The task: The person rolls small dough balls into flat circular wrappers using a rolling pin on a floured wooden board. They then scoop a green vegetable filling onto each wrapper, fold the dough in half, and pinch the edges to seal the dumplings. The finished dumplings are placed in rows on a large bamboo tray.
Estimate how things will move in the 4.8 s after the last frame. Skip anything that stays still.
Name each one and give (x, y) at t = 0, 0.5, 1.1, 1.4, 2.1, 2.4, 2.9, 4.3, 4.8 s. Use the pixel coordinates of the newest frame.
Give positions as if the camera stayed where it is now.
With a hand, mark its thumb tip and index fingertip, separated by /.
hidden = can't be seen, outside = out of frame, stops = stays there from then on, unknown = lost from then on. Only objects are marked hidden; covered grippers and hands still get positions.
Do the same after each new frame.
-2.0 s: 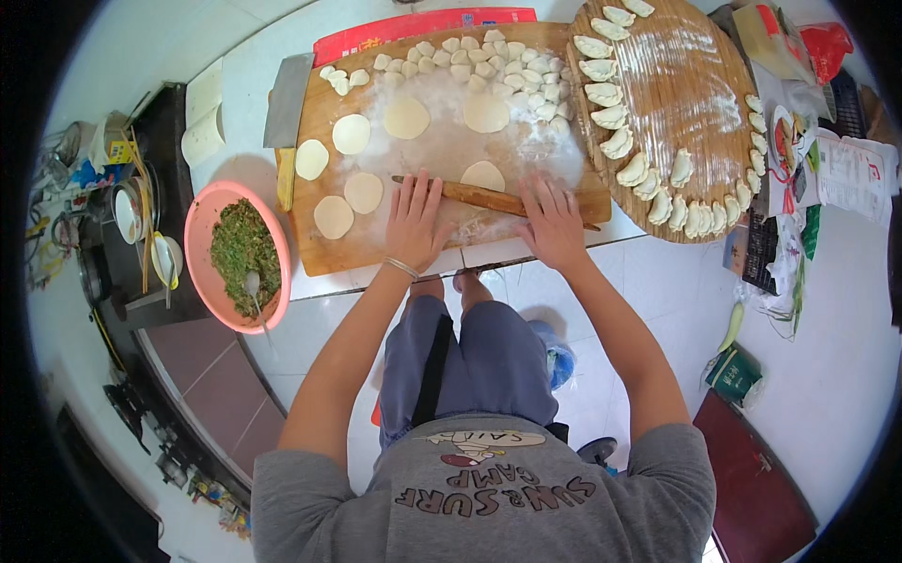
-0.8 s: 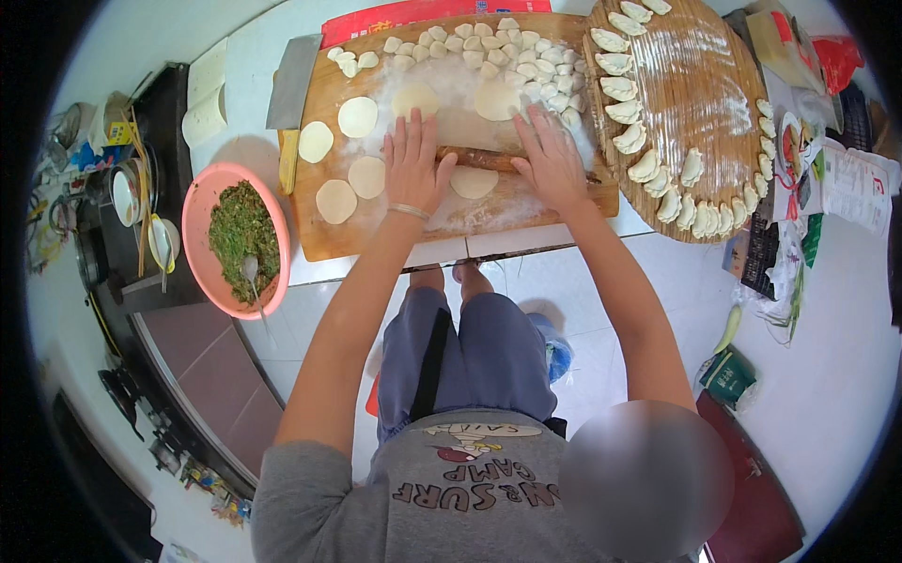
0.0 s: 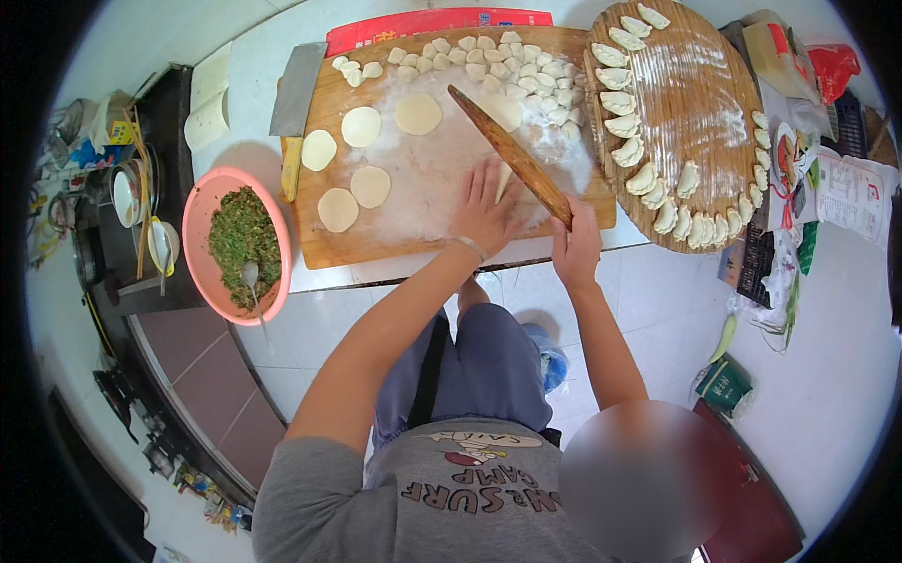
tapered wooden rolling pin: (514, 156) (533, 149) (500, 157) (501, 155) (501, 129) (507, 134) (513, 140) (518, 170) (491, 185)
flat round dough wrapper: (496, 180) (507, 171) (435, 185) (415, 165) (415, 154) (413, 166) (400, 173) stops
small piece of dough: (354, 79) (354, 79) (354, 79) (354, 79) (354, 79) (354, 79) (350, 77) (492, 200) (492, 200)
left hand: (520, 214)/(518, 175) (504, 181)/(499, 166) (439, 184)/(428, 182) (419, 158)/(409, 140) (419, 209)/(392, 168) (446, 197)/(429, 151) (377, 102)/(366, 75) (487, 193)/(454, 154) (457, 182)/(436, 143)
right hand: (556, 217)/(566, 195) (565, 220)/(575, 199) (526, 227)/(538, 209) (523, 230)/(539, 214) (538, 197)/(550, 177) (548, 199)/(558, 180) (548, 207)/(561, 188) (559, 220)/(567, 198) (521, 181)/(527, 142)

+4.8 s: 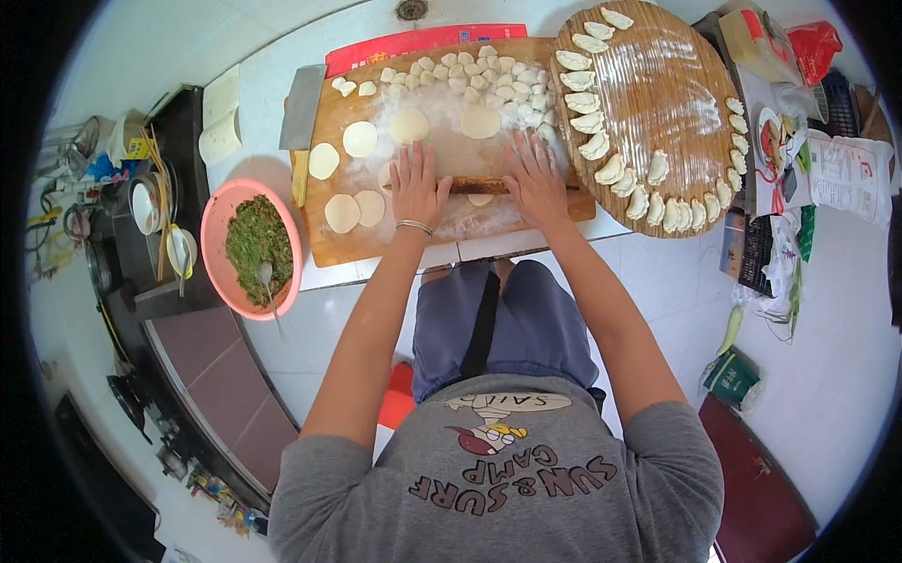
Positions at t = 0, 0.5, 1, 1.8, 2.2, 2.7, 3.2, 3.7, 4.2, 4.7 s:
tapered wooden rolling pin: (479, 184) (478, 188) (482, 163) (494, 183) (491, 206) (487, 211) (480, 189) (494, 179) (489, 191) (495, 175)
small piece of dough: (481, 196) (481, 196) (483, 194) (493, 198) (493, 198) (493, 198) (499, 208) (482, 204) stops
left hand: (448, 183)/(429, 149) (447, 186)/(421, 153) (474, 202)/(466, 178) (457, 214)/(436, 192) (454, 204)/(435, 169) (456, 217)/(432, 184) (492, 215)/(500, 201) (462, 212)/(450, 190) (459, 177)/(440, 144) (462, 200)/(455, 178)
right hand: (506, 180)/(509, 144) (504, 175)/(502, 144) (531, 198)/(537, 179) (537, 210)/(544, 191) (520, 217)/(517, 188) (520, 207)/(515, 176) (523, 209)/(522, 204) (531, 207)/(540, 194) (519, 180)/(525, 144) (536, 214)/(545, 202)

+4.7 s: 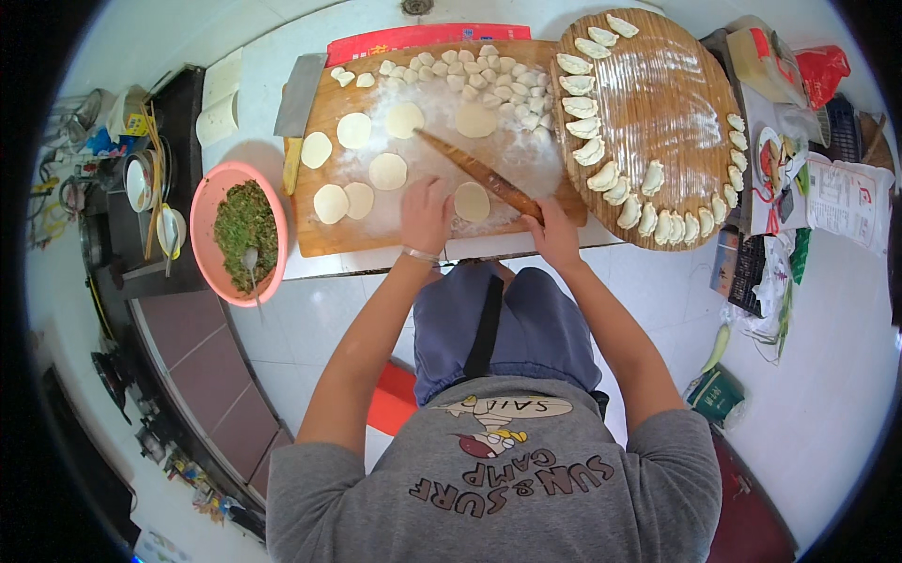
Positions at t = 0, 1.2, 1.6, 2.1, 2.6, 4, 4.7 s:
tapered wooden rolling pin: (485, 176) (479, 187) (479, 202) (495, 158) (513, 153) (480, 208) (484, 167)
small piece of dough: (472, 203) (476, 208) (476, 208) (489, 182) (478, 206) (478, 204) (492, 183)
left hand: (450, 199)/(444, 177) (447, 179)/(428, 146) (441, 203)/(422, 171) (479, 185)/(470, 158) (479, 227)/(502, 192) (449, 217)/(427, 183) (474, 182)/(472, 177)
right hand: (525, 218)/(535, 206) (512, 186)/(519, 153) (514, 214)/(515, 185) (531, 207)/(539, 196) (541, 206)/(545, 199) (516, 217)/(514, 183) (520, 214)/(525, 206)

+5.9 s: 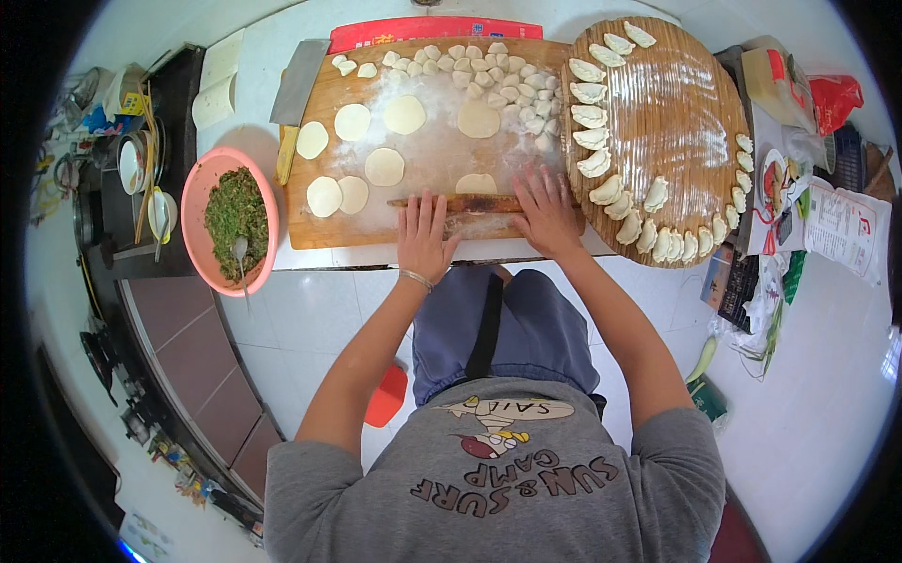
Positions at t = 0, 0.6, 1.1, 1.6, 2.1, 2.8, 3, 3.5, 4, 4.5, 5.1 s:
tapered wooden rolling pin: (482, 203) (485, 170) (516, 160) (532, 165) (541, 165) (510, 158) (499, 157) (498, 160) (500, 165) (490, 176) (465, 221)
small piece of dough: (476, 189) (473, 189) (478, 190) (482, 193) (532, 188) stops
small piece of dough: (366, 70) (366, 70) (366, 70) (366, 70) (366, 70) (445, 171) (467, 201) (457, 191) (460, 197) stops
left hand: (458, 234)/(440, 196) (503, 230)/(490, 189) (477, 182)/(468, 156) (482, 185)/(473, 179) (498, 151)/(492, 135) (440, 156)/(437, 143) (471, 210)/(466, 198) (473, 210)/(467, 193) (480, 203)/(460, 176) (463, 178)/(434, 150) (432, 239)/(412, 203)
right hand: (517, 213)/(519, 176) (529, 213)/(538, 195) (543, 217)/(554, 203) (553, 231)/(564, 219) (555, 239)/(567, 229) (522, 232)/(536, 221) (518, 226)/(531, 213) (529, 223)/(541, 210) (533, 225)/(543, 212) (525, 225)/(538, 209) (493, 224)/(493, 186)

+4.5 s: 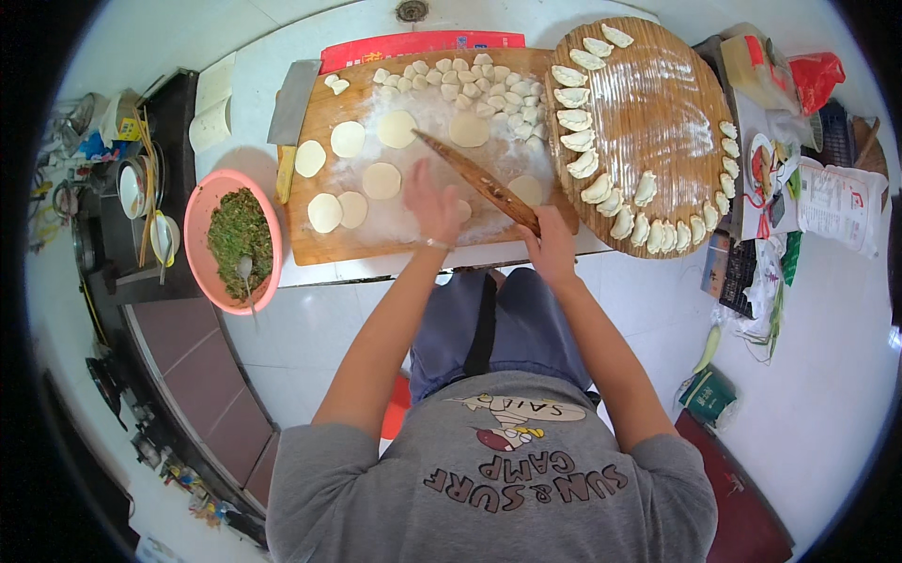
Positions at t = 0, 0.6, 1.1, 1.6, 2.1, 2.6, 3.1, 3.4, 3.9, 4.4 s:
tapered wooden rolling pin: (483, 183) (461, 228) (453, 220) (446, 182) (458, 215) (452, 228) (450, 224) (453, 207) (462, 170) (450, 200)
left hand: (457, 187)/(427, 161) (431, 248)/(410, 214) (431, 247)/(405, 214) (465, 214)/(462, 195) (418, 234)/(397, 210) (431, 260)/(404, 228) (431, 261)/(402, 231) (457, 226)/(451, 200) (453, 221)/(446, 206) (421, 201)/(396, 169)
right hand: (520, 228)/(531, 212) (489, 229)/(487, 193) (487, 225)/(484, 192) (494, 221)/(499, 201) (504, 224)/(501, 202) (486, 226)/(478, 192) (486, 225)/(479, 193) (486, 210)/(480, 188) (512, 206)/(513, 194) (484, 198)/(483, 163)

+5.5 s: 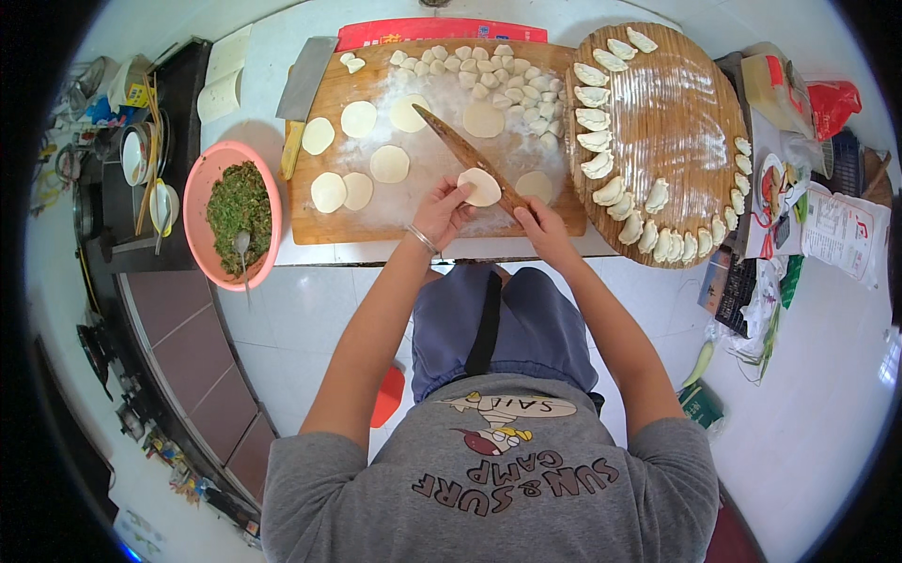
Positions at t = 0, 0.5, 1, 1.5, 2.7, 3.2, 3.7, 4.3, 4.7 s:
tapered wooden rolling pin: (476, 165) (458, 200) (448, 188) (451, 186) (466, 155) (492, 148) (489, 152) (480, 179) (456, 176)
small piece of dough: (478, 187) (460, 189) (460, 189) (460, 189) (474, 179) (488, 183) (457, 199) stops
left hand: (463, 187)/(465, 183) (417, 222)/(397, 192) (424, 219)/(393, 187) (431, 219)/(403, 184) (472, 178)/(465, 169) (479, 183)/(472, 180) (477, 220)/(460, 177) (446, 211)/(420, 169) (418, 178)/(384, 148)
right hand: (517, 210)/(517, 210) (495, 206)/(494, 179) (481, 179)/(475, 142) (494, 188)/(484, 166) (505, 208)/(515, 190) (518, 204)/(530, 187) (524, 205)/(535, 187) (530, 204)/(529, 184) (484, 158)/(483, 121)

